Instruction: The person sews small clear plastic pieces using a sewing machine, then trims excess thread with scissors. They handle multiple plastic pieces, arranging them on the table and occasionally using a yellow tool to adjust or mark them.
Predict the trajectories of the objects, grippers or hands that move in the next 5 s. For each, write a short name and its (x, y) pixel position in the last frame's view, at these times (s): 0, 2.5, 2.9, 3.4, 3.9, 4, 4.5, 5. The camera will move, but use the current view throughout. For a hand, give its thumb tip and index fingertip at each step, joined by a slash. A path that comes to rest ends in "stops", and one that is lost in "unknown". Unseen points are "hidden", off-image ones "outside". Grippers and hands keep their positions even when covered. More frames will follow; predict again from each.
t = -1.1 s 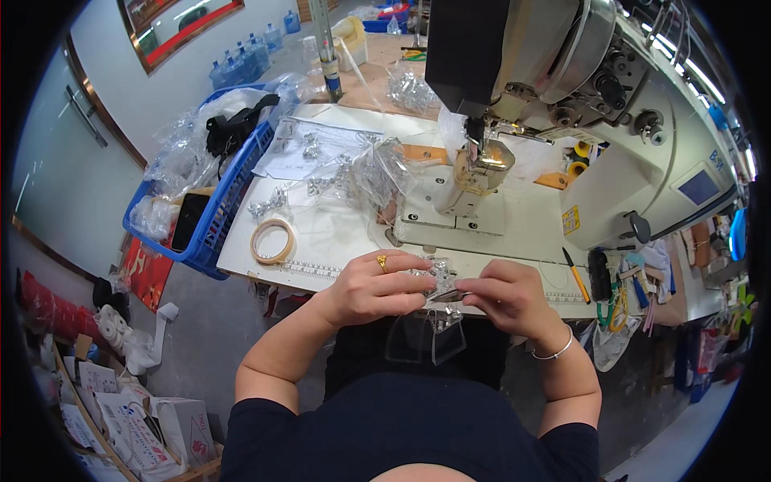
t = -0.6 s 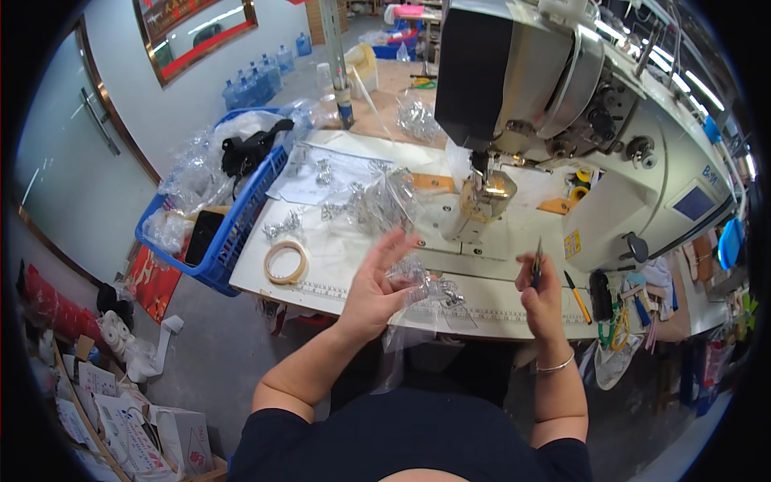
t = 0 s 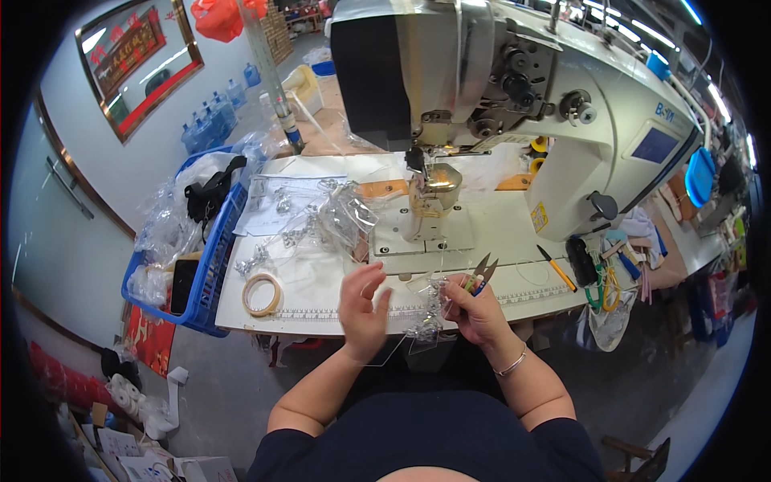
clear plastic piece with silver bow: (429, 308) (443, 257) hidden hidden hidden hidden (454, 269) (454, 269)
thread snips: (481, 276) (436, 244) hidden hidden hidden hidden (498, 268) (498, 268)
bundle of clear plastic pieces with silver bows: (334, 219) (291, 245) (290, 247) (300, 255) (307, 258) (303, 248) (292, 255) (263, 260)
white tying strip: hidden (349, 200) (353, 229) (349, 202) (351, 222) (342, 217) (348, 226) (358, 202)
left hand: (398, 294)/(395, 278) (360, 285)/(355, 267) (344, 211)/(332, 192) (363, 297)/(342, 243) (352, 283)/(343, 232) (350, 276)/(341, 228) (356, 281)/(340, 230) (330, 224)/(334, 201)
right hand: (447, 287)/(440, 288) (438, 256)/(431, 235) (433, 235)/(435, 219) (365, 217)/(362, 216) (330, 170)/(316, 166) (345, 193)/(343, 163) (354, 243)/(361, 240) (357, 253)/(359, 238)

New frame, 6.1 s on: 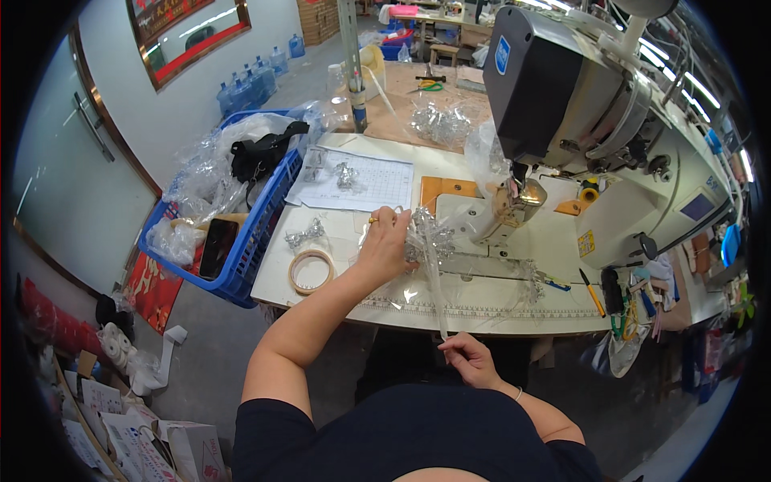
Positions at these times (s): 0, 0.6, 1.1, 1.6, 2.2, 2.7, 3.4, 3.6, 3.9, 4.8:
clear plastic piece with silver bow: (528, 281) (539, 269) (393, 230) hidden hidden hidden hidden hidden hidden hidden
bundle of clear plastic pieces with silver bows: (419, 243) (402, 257) stops
white tying strip: (436, 287) (447, 279) (424, 261) (430, 249) (439, 235) (409, 234) (411, 241) (419, 243) (407, 225) (419, 254)
left hand: (414, 267)/(409, 209) (371, 191)/(387, 192) (404, 169)/(394, 177) (431, 179)/(426, 193) (444, 191)/(439, 192) (412, 207)/(425, 200) (409, 229)/(416, 220) (414, 232)/(420, 225) (403, 229)/(404, 221) (409, 313)/(428, 302)
right hand: (445, 351)/(438, 345) (553, 277)/(555, 262) (418, 236)/(403, 228) (439, 313)/(424, 305) (422, 261)/(412, 257) (409, 192)/(389, 193) (422, 238)/(411, 229) (423, 246)/(409, 231) (426, 232)/(411, 216) (425, 167)/(414, 165)

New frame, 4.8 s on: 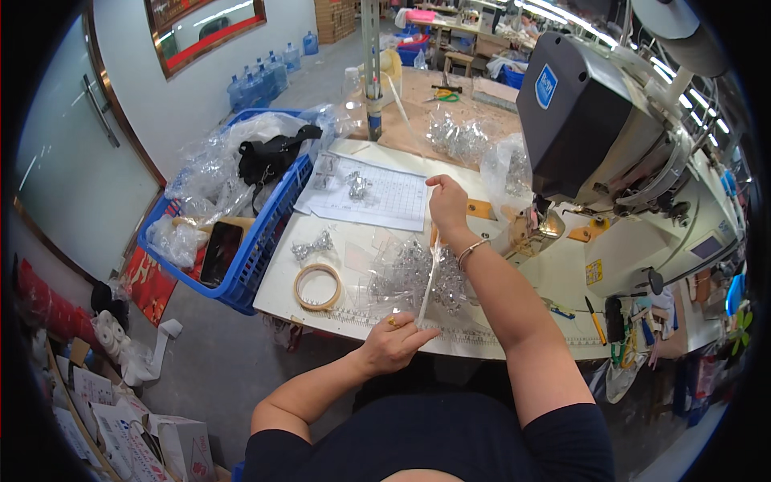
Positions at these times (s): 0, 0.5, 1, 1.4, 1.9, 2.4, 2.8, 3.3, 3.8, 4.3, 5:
white tying strip: (430, 275) (437, 264) (404, 215) (413, 211) (427, 246) (418, 277) (427, 256) (427, 268) stops
roll of masking tape: (318, 287) (318, 287) (318, 287) (318, 287) (318, 287) (318, 287) (318, 287) (318, 287) (313, 291) (400, 335) (404, 385)
left hand: (417, 336)/(437, 327) (425, 292)/(428, 266) (421, 234)/(442, 234) (428, 238)/(444, 240) (419, 234)/(433, 230) (425, 260)/(423, 223) (417, 261)/(420, 234) (397, 254)/(400, 257) (324, 312)/(318, 304) (413, 369)/(408, 350) (433, 392)/(429, 387)
right hand: (443, 185)/(430, 181) (420, 181)/(410, 176) (443, 279)/(433, 271) (453, 285)/(443, 279) (455, 265)/(454, 260) (440, 263)/(436, 262) (434, 260)/(441, 261) (458, 284)/(459, 282) (518, 310)/(518, 307) (420, 367)/(416, 353) (449, 392)/(443, 378)

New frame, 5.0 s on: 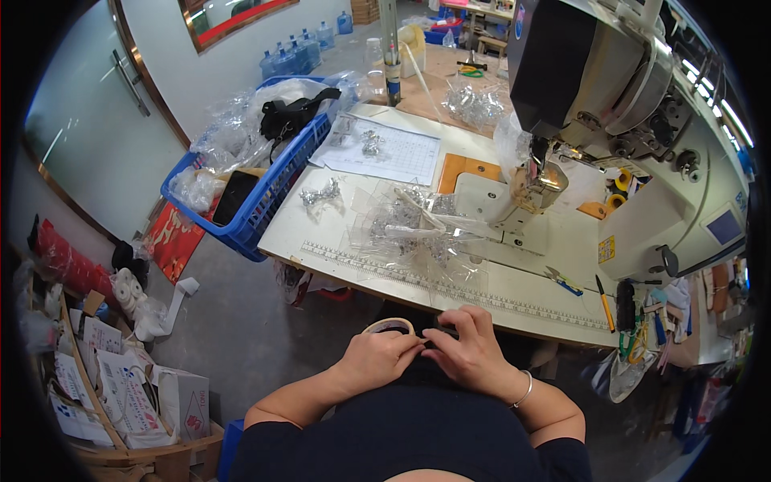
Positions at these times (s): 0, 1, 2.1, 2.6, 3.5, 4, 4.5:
roll of masking tape: (389, 335) (333, 235) stops
yellow and black pen: (605, 304) (605, 304) (605, 304) (609, 286) (503, 318) stops
small piece of masking tape: hidden (494, 275) (473, 290) (469, 283) stops
left hand: (420, 349)/(417, 343) (378, 283)/(370, 249) (470, 283)/(471, 279) (472, 293)/(471, 274) (468, 299)/(470, 280) stops
right hand: (435, 350)/(430, 331) (490, 296)/(492, 273) (475, 304)/(473, 298) (608, 296)/(612, 278) (476, 300)/(483, 294) stops

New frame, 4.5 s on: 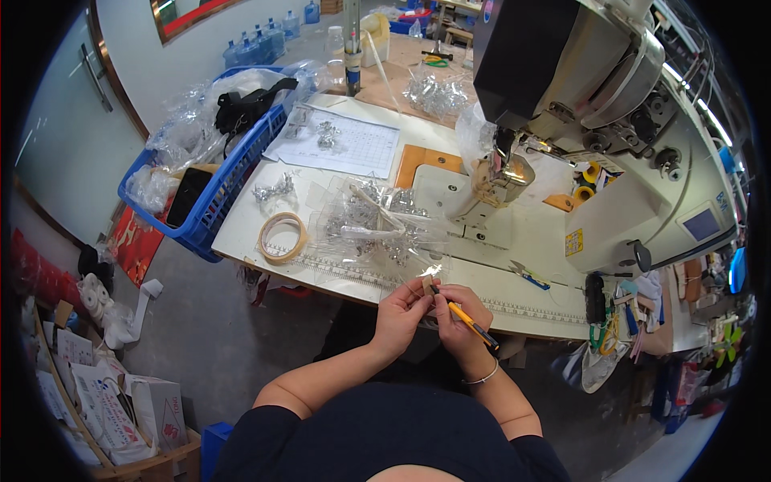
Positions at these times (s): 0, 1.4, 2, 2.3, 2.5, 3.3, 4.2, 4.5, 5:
yellow and black pen: (464, 317) (465, 320) (471, 350) (452, 349) (475, 340) (463, 323) (476, 318) (473, 315) (503, 315)
left hand: (428, 296)/(433, 278) (428, 296)/(430, 276) (385, 273)/(427, 267) (374, 271)/(431, 265) (398, 279)/(430, 270) (424, 295)/(431, 281) (424, 295)/(430, 280) (424, 296)/(429, 281) (422, 312)/(426, 289)
right hand: (435, 297)/(442, 292) (437, 298)/(441, 295) (434, 330)/(438, 325) (414, 336)/(419, 331) (435, 319)/(441, 317) (436, 297)/(442, 294) (445, 295)/(448, 293) (443, 293)/(446, 291) (481, 295)/(482, 289)

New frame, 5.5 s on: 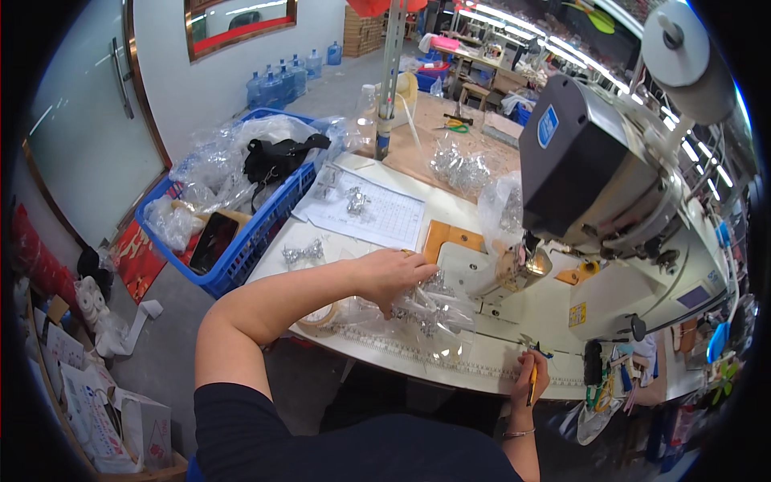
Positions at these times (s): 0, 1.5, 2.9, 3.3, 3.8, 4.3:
bundle of clear plastic pieces with silver bows: (417, 304) hidden (476, 151) stops
roll of masking tape: (317, 313) (317, 313) (310, 332) (340, 362) (351, 380) (292, 301)
yellow and black pen: (532, 383) (524, 393) (405, 384) (373, 389) (369, 401) (436, 249)
bundle of clear plastic pieces with silver bows: (464, 166) (468, 136) (371, 278) stops
left hand: (383, 317)/(436, 270) (452, 147)/(449, 140) (322, 360)/(320, 352) (348, 391)/(351, 384) (363, 390)/(365, 375) (318, 317)/(312, 300)
right hand: (530, 357)/(527, 352) (525, 367)/(526, 364) (401, 373)/(394, 351) (385, 380)/(374, 367) (376, 383)/(380, 381) (408, 264)/(405, 259)

